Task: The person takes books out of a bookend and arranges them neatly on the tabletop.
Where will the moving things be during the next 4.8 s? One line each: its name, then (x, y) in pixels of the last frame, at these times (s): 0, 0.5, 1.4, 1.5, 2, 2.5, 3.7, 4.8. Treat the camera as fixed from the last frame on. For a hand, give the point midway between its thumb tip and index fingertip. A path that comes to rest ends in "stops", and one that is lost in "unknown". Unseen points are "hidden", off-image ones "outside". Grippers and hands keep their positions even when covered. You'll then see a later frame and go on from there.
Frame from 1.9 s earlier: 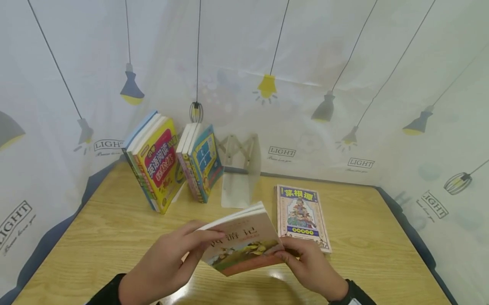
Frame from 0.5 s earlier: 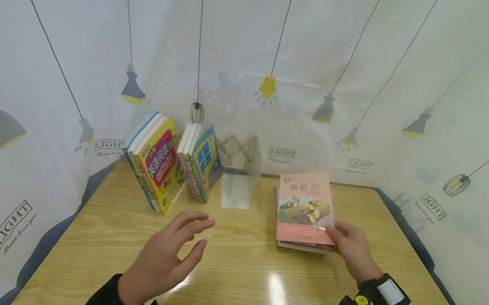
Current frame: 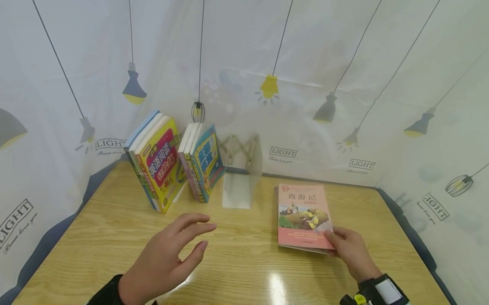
left hand: (214, 231) (216, 229) (220, 227) (220, 227) (222, 226) (218, 191) (214, 143) (216, 160)
right hand: (324, 225) (326, 222) (274, 223) (271, 226) (265, 231) (267, 234) stops

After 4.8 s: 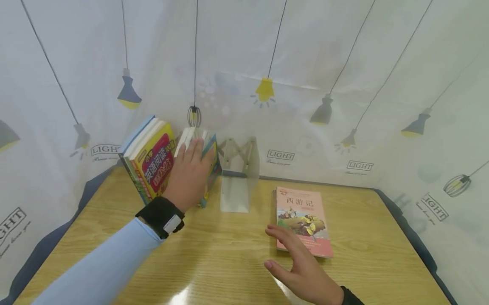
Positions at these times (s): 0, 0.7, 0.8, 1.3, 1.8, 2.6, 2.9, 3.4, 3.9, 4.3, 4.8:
blue book with yellow panel: (208, 167) (209, 168) (208, 168) (206, 173) (201, 181) (189, 189) (191, 202) (220, 234) (239, 266) (240, 258) (264, 235)
left hand: (213, 164) (213, 168) (212, 169) (210, 181) (201, 190) (184, 203) (186, 216) (211, 247) (231, 276) (227, 267) (213, 238)
right hand: (265, 239) (265, 240) (265, 240) (266, 241) (266, 241) (266, 242) (267, 244) (276, 235) (270, 245) (271, 251) (289, 235)

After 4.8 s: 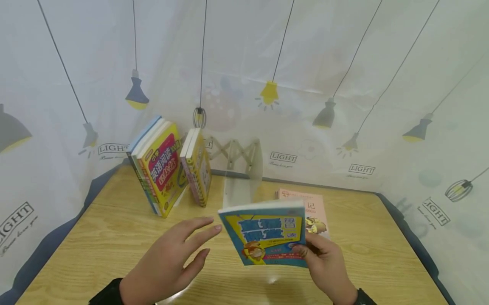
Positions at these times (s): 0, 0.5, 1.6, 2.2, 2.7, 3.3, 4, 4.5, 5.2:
blue book with yellow panel: (267, 235) (304, 212) (304, 222) stops
left hand: (218, 235) (214, 233) (216, 233) (224, 224) (224, 221) (209, 168) (213, 145) (219, 151) (218, 153)
right hand: (292, 235) (322, 217) (314, 219) (271, 221) (267, 225) (272, 226) (270, 227) (267, 226) (262, 226)

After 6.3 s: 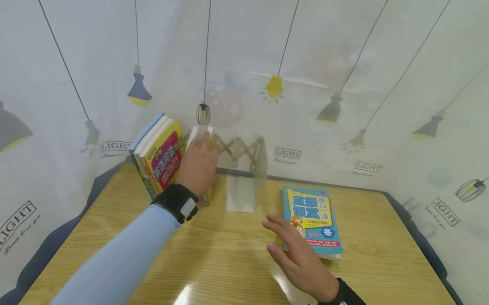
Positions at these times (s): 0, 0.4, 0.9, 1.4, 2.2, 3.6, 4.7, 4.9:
yellow cartoon diary book: (208, 165) (207, 166) (207, 166) (207, 173) (203, 194) (251, 266) (317, 219) (314, 222)
left hand: (217, 155) (216, 155) (212, 159) (207, 173) (199, 194) (230, 262) (214, 239) (213, 238)
right hand: (265, 229) (263, 229) (265, 232) (265, 233) (272, 235) (279, 255) (331, 226) (329, 227)

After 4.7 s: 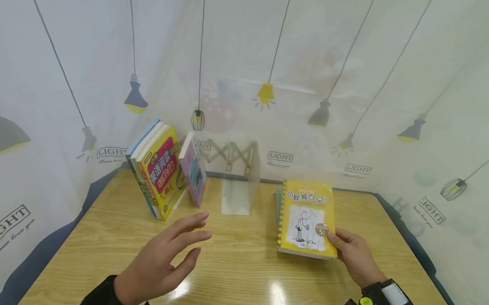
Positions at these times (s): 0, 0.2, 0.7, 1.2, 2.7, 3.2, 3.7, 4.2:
left hand: (207, 238) (207, 237) (209, 235) (210, 233) (224, 235) (205, 182) (204, 139) (201, 148)
right hand: (323, 226) (322, 228) (321, 226) (324, 224) (259, 235) (260, 240) stops

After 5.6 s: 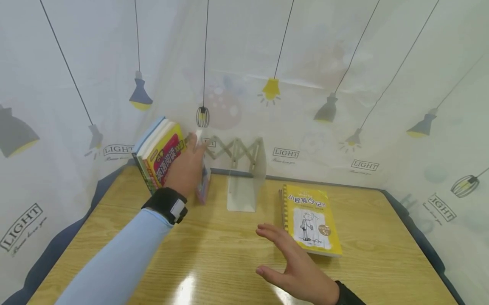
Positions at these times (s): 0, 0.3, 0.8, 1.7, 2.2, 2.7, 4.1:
purple and white book: (202, 168) (203, 168) (208, 168) (208, 178) (212, 190) (241, 217) (288, 225)
left hand: (207, 151) (207, 155) (213, 166) (212, 181) (206, 200) (229, 227) (229, 230)
right hand: (258, 244) (257, 244) (261, 244) (268, 244) (269, 242) (275, 230) (306, 227)

